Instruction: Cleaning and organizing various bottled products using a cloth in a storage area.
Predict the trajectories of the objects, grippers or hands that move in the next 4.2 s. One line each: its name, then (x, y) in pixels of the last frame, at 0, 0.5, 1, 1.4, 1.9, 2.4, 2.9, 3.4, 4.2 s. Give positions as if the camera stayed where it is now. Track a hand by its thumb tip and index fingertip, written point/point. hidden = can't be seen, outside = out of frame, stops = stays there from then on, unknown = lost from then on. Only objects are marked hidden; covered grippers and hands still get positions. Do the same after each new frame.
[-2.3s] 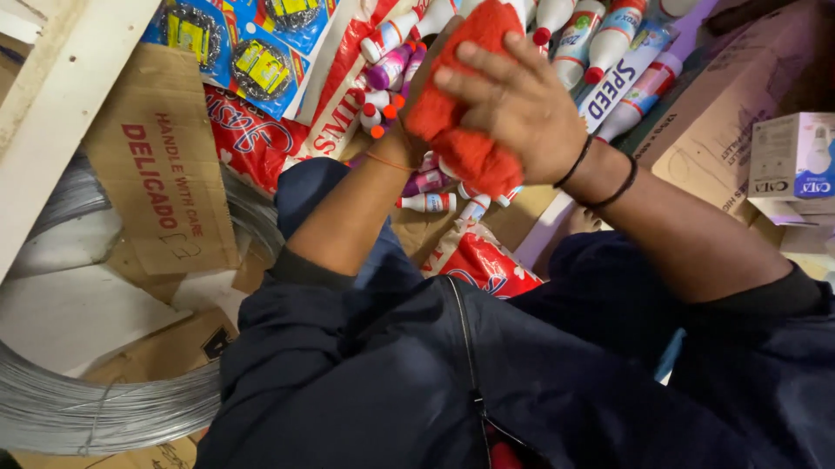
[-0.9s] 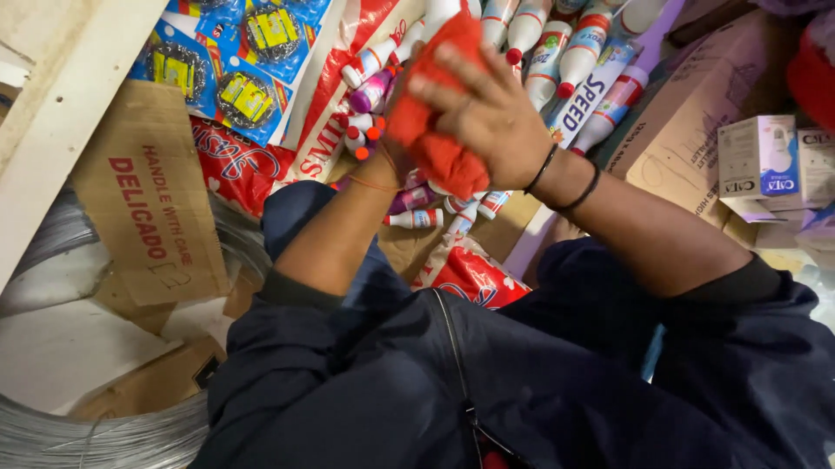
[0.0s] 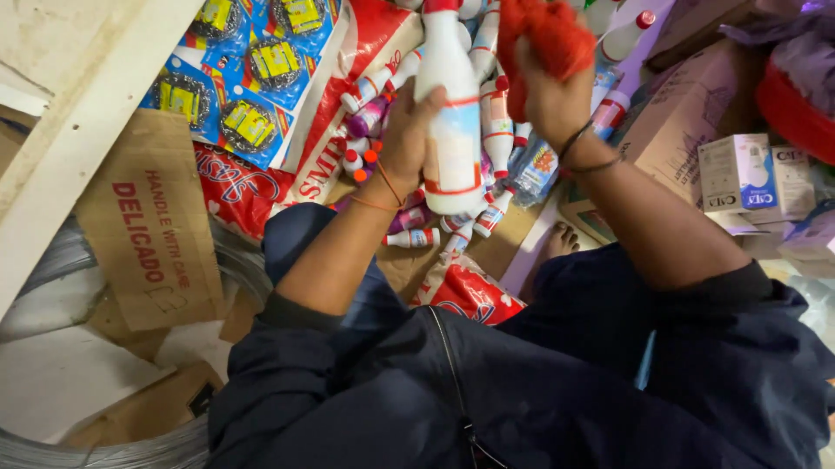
red cloth: (548, 39) (499, 65) (491, 77) (545, 37) (514, 48) (447, 106) (446, 142) (413, 163) (509, 92)
large white bleach bottle with red cap: (450, 115) (456, 133) (457, 142) (460, 118) (451, 118) (380, 49) (390, 75) (385, 75) (443, 116)
left hand: (440, 98)/(447, 80) (430, 93)/(452, 81) (446, 94)/(471, 69) (422, 86)/(459, 82) (444, 102)/(451, 79) (402, 54)/(384, 32) (417, 81)/(362, 35) (409, 81)/(356, 32) (471, 137)/(439, 80)
right hand: (520, 52)/(530, 22) (474, 93)/(484, 26) (468, 102)/(487, 46) (518, 46)/(528, 24) (486, 67)/(496, 34) (429, 118)/(453, 50) (456, 113)/(429, 103) (426, 124)/(398, 118) (482, 87)/(474, 65)

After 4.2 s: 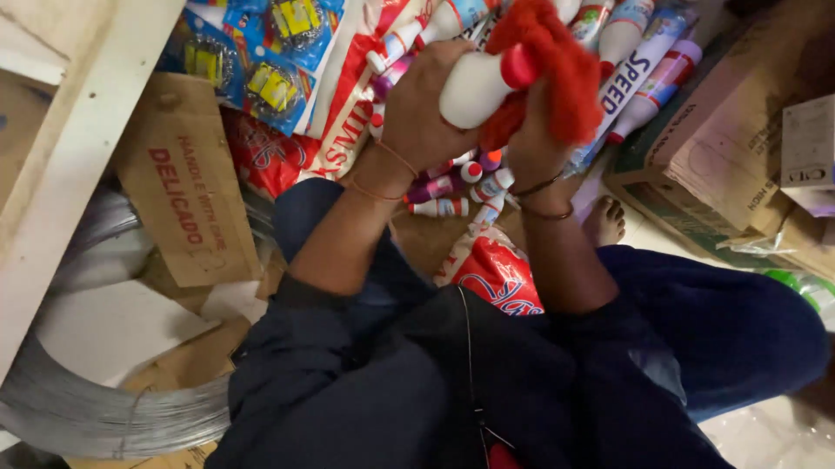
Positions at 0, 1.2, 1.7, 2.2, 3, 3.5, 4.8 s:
red cloth: (555, 68) (503, 105) (507, 125) (574, 83) (586, 310) (572, 297) (557, 303)
large white bleach bottle with red cap: (476, 89) hidden hidden (528, 127) (757, 141) (811, 146) outside
left hand: (508, 112)/(473, 45) (494, 133)/(482, 80) (508, 156)/(497, 94) (539, 160)/(536, 99) (806, 176)/(824, 109) outside (610, 98)/(598, 69)
right hand: (522, 60)/(514, 33) (492, 100)/(515, 67) (491, 122)/(506, 96) (561, 98)/(571, 81) (594, 327)/(606, 320) (597, 307)/(605, 297) (584, 315)/(583, 308)

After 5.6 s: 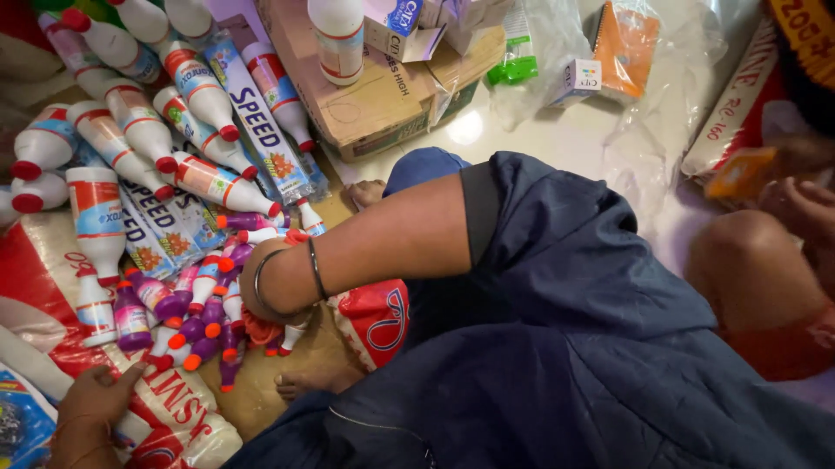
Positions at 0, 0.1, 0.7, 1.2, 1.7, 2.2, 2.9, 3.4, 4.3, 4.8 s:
red cloth: (265, 326) (258, 333) (258, 335) (257, 337) (258, 334) (294, 345) (314, 338) (315, 334) (321, 322) (293, 330)
large white bleach bottle with red cap: (98, 219) (98, 219) (98, 219) (98, 219) (98, 219) (98, 219) hidden hidden (95, 241) (100, 235)
left hand: (142, 362)/(107, 374) (137, 356)/(105, 366) (140, 356)/(109, 362) (138, 356)/(105, 366) (129, 357)/(97, 365) (129, 390)/(114, 391) (141, 380)/(110, 379) (168, 364)/(133, 364) (102, 301)/(69, 316) (106, 304)/(85, 315)
right hand: (303, 312)/(291, 302) (301, 313)/(291, 305) (304, 309)/(298, 302) (299, 320)/(294, 303) (296, 325)/(283, 300) (340, 318)/(331, 310) (330, 324)/(314, 303) (334, 328)/(322, 302) (348, 314)/(336, 300) (312, 309)/(309, 293)

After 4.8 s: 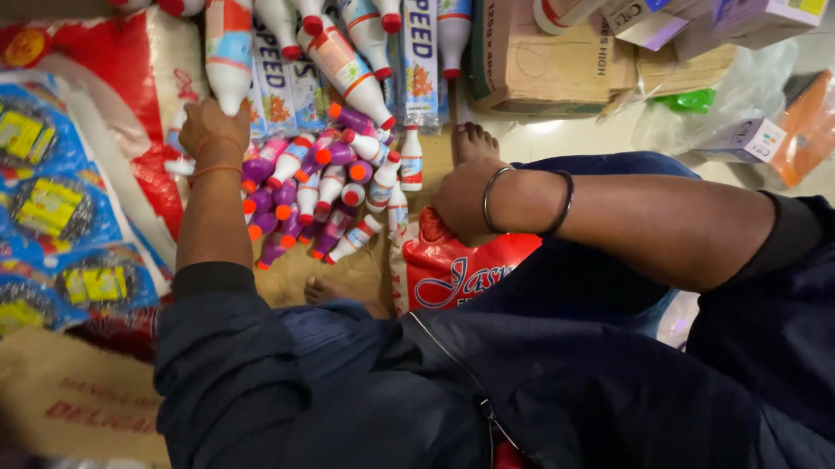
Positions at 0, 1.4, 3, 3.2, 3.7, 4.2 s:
red cloth: (434, 225) (435, 220) (187, 164) outside outside (229, 10)
large white bleach bottle with red cap: (228, 46) (270, 114) (172, 35) (221, 86) (248, 117) (244, 128)
left hand: (242, 109)/(217, 109) (300, 115)/(248, 86) (322, 110)/(298, 51) (307, 111)/(263, 65) (276, 151)/(219, 95) (285, 164)/(212, 112)
right hand: (470, 216)/(463, 200) (479, 221)/(473, 207) (190, 181)/(139, 132) (207, 67)/outside (201, 25)/(200, 17) (198, 52)/(175, 26)

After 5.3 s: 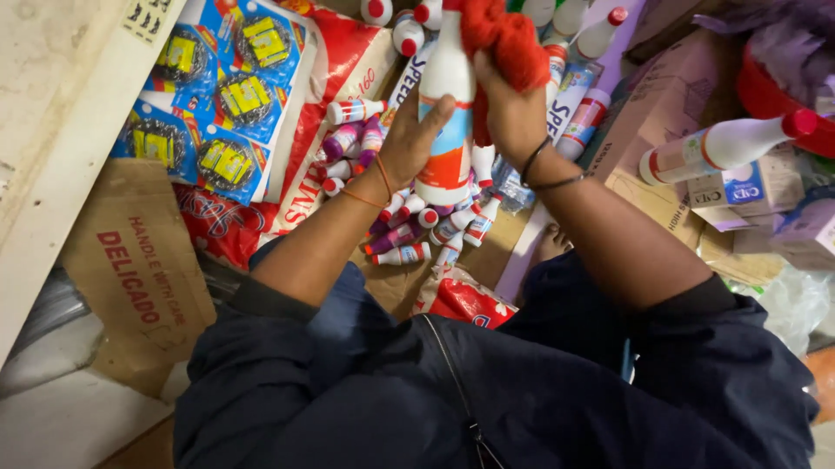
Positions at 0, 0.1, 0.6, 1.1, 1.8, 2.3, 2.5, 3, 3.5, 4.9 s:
red cloth: (506, 47) (513, 44) (503, 56) (511, 48) (445, 83) (500, 54) (519, 43) (479, 67) (462, 88) (473, 56)
large white bleach bottle with red cap: (445, 115) (450, 112) (453, 118) (462, 107) (457, 145) (460, 126) (464, 113) (455, 129) (435, 133) (440, 115)
left hand: (445, 101)/(450, 75) (448, 101)/(454, 87) (437, 97)/(455, 103) (446, 96)/(460, 81) (451, 94)/(461, 68) (466, 108)/(464, 75) (459, 101)/(459, 58) (448, 98)/(438, 56) (427, 91)/(433, 81) (409, 88)/(439, 76)
right hand: (478, 61)/(484, 34) (485, 64)/(486, 40) (476, 75)/(491, 43) (481, 73)/(510, 39) (430, 114)/(444, 74) (470, 77)/(498, 24) (487, 66)/(504, 33) (454, 90)/(475, 48) (451, 91)/(458, 52) (450, 76)/(459, 44)

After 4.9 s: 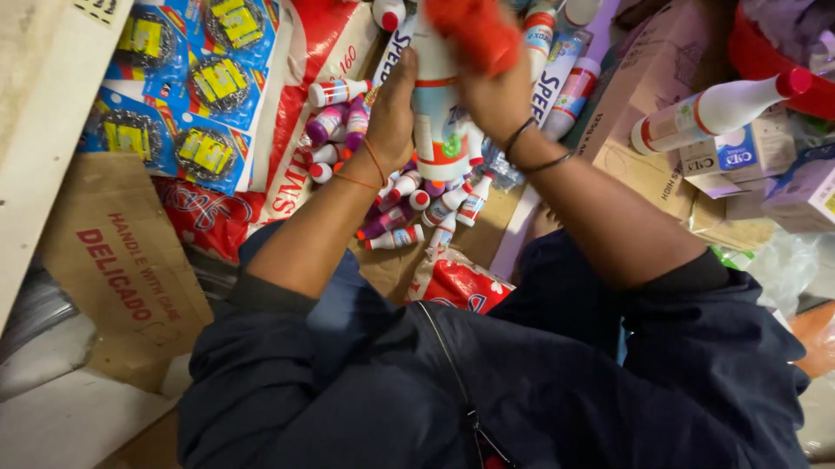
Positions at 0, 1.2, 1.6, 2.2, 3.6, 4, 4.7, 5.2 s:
red cloth: (475, 29) (436, 65) (445, 53) (516, 25) (507, 5) (450, 51) (516, 16) (453, 43)
large white bleach bottle with red cap: (440, 94) (438, 107) (443, 110) (460, 98) (454, 90) (457, 111) (462, 93) (457, 113)
left hand: (408, 65)/(438, 52) (414, 58)/(434, 38) (422, 62)/(468, 63) (434, 67)/(460, 77) (440, 66)/(445, 26) (438, 65)/(446, 30) (459, 88)/(467, 54) (433, 68)/(465, 53)
right hand: (451, 51)/(460, 16) (424, 88)/(451, 24) (436, 79)/(455, 38) (487, 40)/(498, 9) (480, 45)/(482, 18) (436, 87)/(454, 49) (498, 28)/(492, 15) (445, 82)/(457, 26)

